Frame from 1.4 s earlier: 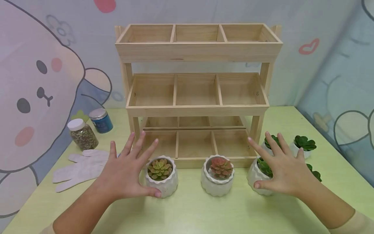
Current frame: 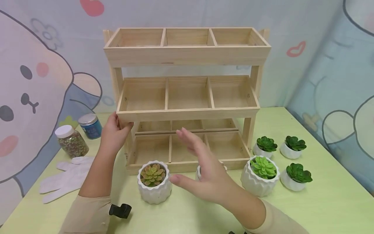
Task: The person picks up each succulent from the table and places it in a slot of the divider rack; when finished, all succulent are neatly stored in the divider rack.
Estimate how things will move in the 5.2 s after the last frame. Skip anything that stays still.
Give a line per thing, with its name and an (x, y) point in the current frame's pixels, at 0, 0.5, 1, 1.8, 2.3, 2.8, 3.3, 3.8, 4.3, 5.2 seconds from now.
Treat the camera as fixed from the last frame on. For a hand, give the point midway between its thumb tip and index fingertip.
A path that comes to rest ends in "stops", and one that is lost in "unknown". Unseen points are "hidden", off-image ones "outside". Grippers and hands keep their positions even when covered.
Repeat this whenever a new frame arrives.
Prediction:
olive succulent in white ribbed pot: (154, 181) (154, 181) (153, 181) (153, 180) (153, 180) (151, 180) (145, 170) (139, 146) (142, 142) (146, 145)
right hand: (174, 151) (151, 163) (151, 171) (152, 173) (153, 173) (151, 173) (145, 162) (140, 140) (143, 136) (147, 139)

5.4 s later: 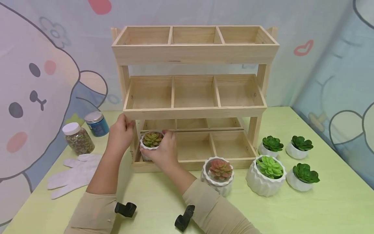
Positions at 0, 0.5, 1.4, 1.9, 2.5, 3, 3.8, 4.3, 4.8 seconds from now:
reddish succulent in white ribbed pot: (218, 176) (218, 176) (218, 176) (218, 176) (217, 177) (218, 177) (217, 177) (213, 165) (200, 147)
right hand: (153, 138) (153, 140) (148, 145) (167, 170) (206, 167) (214, 168) (212, 169) (209, 158) (196, 143)

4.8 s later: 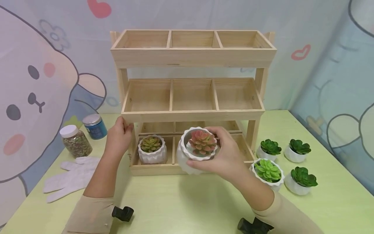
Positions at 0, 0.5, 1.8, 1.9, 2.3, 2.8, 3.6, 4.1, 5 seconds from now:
reddish succulent in white ribbed pot: (198, 150) (190, 143) (193, 146) stops
right hand: (194, 146) (186, 140) (190, 140) (190, 141) (189, 143) (189, 143) (197, 141) (215, 147) (259, 162)

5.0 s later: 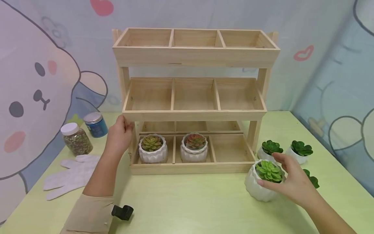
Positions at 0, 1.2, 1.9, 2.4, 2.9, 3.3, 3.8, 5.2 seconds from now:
lime-green succulent in white ribbed pot: (265, 179) (265, 180) (251, 166) (236, 144) (231, 142) (229, 144) stops
right hand: (260, 163) (260, 170) (245, 157) (233, 137) (228, 136) (225, 138) (224, 139) (284, 147)

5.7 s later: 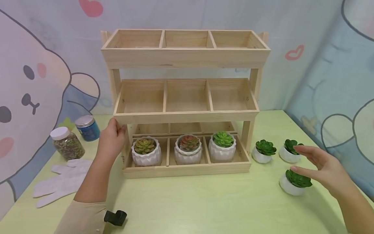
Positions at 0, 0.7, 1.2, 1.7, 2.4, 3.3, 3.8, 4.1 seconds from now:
dark green succulent in small white pot: (295, 181) (295, 181) (296, 181) (295, 179) (257, 171) (183, 147) (156, 111) (147, 93)
right hand: (285, 154) (289, 171) (287, 178) (285, 176) (251, 168) (184, 148) (158, 114) (148, 97)

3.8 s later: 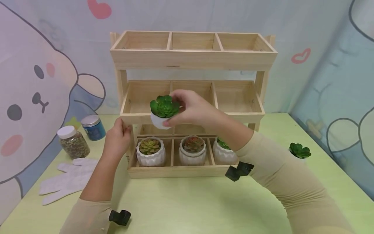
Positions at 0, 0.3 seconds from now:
dark green succulent in small white pot: (164, 112) (154, 94)
right hand: (165, 115) (154, 98)

